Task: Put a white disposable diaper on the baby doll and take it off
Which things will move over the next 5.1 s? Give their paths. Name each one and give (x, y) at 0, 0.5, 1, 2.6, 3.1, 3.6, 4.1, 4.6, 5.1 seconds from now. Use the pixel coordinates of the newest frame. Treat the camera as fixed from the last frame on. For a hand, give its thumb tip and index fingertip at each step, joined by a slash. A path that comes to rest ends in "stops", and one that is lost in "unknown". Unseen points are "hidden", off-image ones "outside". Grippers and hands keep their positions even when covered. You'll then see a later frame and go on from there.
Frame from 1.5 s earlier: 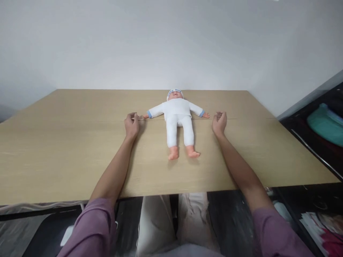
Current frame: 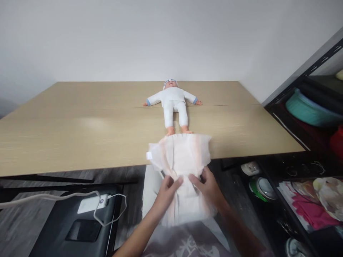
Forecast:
baby doll in white clothes: (173, 99) (173, 99) (173, 99) (170, 93) (168, 94) (171, 100) (171, 101) (170, 100) (172, 111)
white disposable diaper: (183, 178) (182, 176) (181, 171) (175, 126) (173, 122) stops
left hand: (183, 178)/(182, 175) (180, 170)/(180, 166) (173, 172)/(173, 172) (177, 91)/(176, 82) (177, 95)/(176, 88) (171, 117)/(173, 108) (158, 129)/(163, 123) (157, 124)/(164, 124) (163, 124)/(164, 124)
right hand: (189, 176)/(191, 170) (192, 162)/(197, 161) (174, 154)/(170, 143) (164, 110)/(164, 107) (172, 112)/(171, 111) (182, 116)/(177, 108) (188, 123)/(181, 124) (189, 119)/(182, 120) (184, 125)/(177, 120)

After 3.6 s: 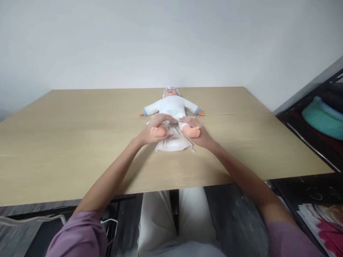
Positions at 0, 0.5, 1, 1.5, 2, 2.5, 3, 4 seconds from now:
baby doll in white clothes: (173, 111) (172, 111) (172, 110) (173, 120) stops
white disposable diaper: (174, 138) (174, 138) (174, 138) (173, 134) (172, 113) (174, 128) (176, 129) (174, 133)
left hand: (173, 135)/(175, 124) (158, 145)/(164, 138) (156, 140)/(165, 139) (164, 139)/(165, 139) (164, 101)/(163, 105) (164, 114)/(165, 120) (179, 117)/(179, 116) (185, 127)/(182, 115)
right hand: (185, 131)/(180, 121) (192, 136)/(184, 138) (193, 133)/(185, 134) (187, 140)/(179, 134) (178, 101)/(179, 106) (184, 115)/(184, 119) (195, 126)/(198, 127) (181, 118)/(182, 119)

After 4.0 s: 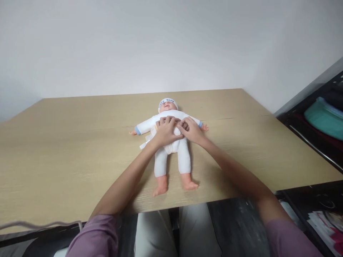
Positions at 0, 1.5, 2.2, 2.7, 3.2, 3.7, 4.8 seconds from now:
left hand: (183, 135)/(179, 122) (160, 122)/(161, 130) (155, 129)/(153, 129) (170, 153)/(162, 156) (168, 151)/(166, 153) (168, 150)/(162, 150) (164, 145)/(162, 148)
right hand: (178, 126)/(180, 127) (160, 129)/(158, 122) (169, 127)/(165, 124) (176, 153)/(180, 152) (175, 155)/(175, 151) (175, 153)/(178, 148) (177, 146)/(179, 149)

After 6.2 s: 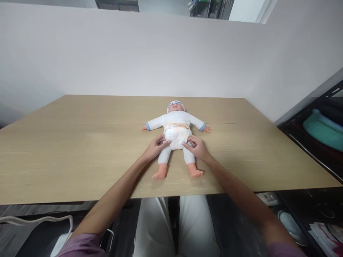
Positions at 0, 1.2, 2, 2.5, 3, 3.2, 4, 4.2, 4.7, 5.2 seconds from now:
baby doll in white clothes: (176, 126) (176, 126) (176, 126) (177, 126) (176, 130) (187, 146) outside outside outside outside
white disposable diaper: (176, 136) (177, 137) (177, 137) (177, 137) (177, 137) (177, 137) (177, 137) (177, 137) outside outside
left hand: (171, 141)/(170, 141) (173, 142)/(174, 140) (169, 143)/(169, 139) (160, 128)/(155, 120) (161, 127)/(156, 123) (162, 143)/(154, 137) outside outside outside outside
right hand: (183, 143)/(188, 146) (183, 143)/(189, 146) (186, 147)/(186, 145) (194, 127)/(196, 119) (192, 125)/(193, 121) (201, 132)/(199, 126) (207, 241)/(195, 223) (206, 247)/(197, 231) outside outside/(205, 256)

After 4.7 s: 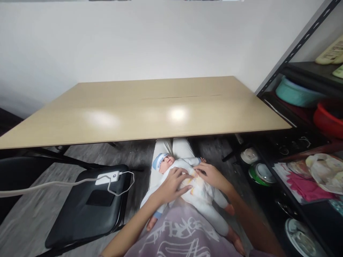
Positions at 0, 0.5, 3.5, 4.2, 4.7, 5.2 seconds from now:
baby doll in white clothes: (188, 186) (188, 186) (180, 186) stops
white disposable diaper: (199, 190) (200, 188) (184, 147) stops
left hand: (191, 188)/(194, 178) (194, 183)/(195, 180) (200, 200)/(203, 189) (202, 203)/(204, 191) stops
right hand: (196, 170)/(192, 171) (193, 166)/(190, 164) (189, 156)/(191, 150) (184, 158)/(184, 149) unknown

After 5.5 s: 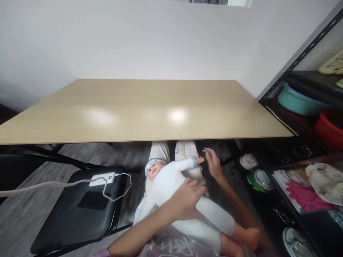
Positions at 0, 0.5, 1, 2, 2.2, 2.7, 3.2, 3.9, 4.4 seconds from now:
baby doll in white clothes: (180, 194) (174, 194) (178, 177) (181, 131) (180, 124) (175, 102) (174, 95) (174, 94) (175, 90)
left hand: (201, 212)/(205, 198) (183, 214)/(191, 200) (156, 178)/(146, 162) (160, 131)/(155, 126) (159, 125)/(155, 121) (159, 103)/(153, 100) (158, 96)/(153, 93) (153, 99)/(148, 94) (151, 113)/(150, 110)
right hand: (206, 154)/(204, 150) (175, 168)/(174, 164) (189, 152)/(188, 145) (200, 127)/(201, 124) (197, 121)/(199, 119) (188, 101)/(191, 101) (186, 95)/(189, 94) (194, 99)/(196, 93) (200, 115)/(200, 110)

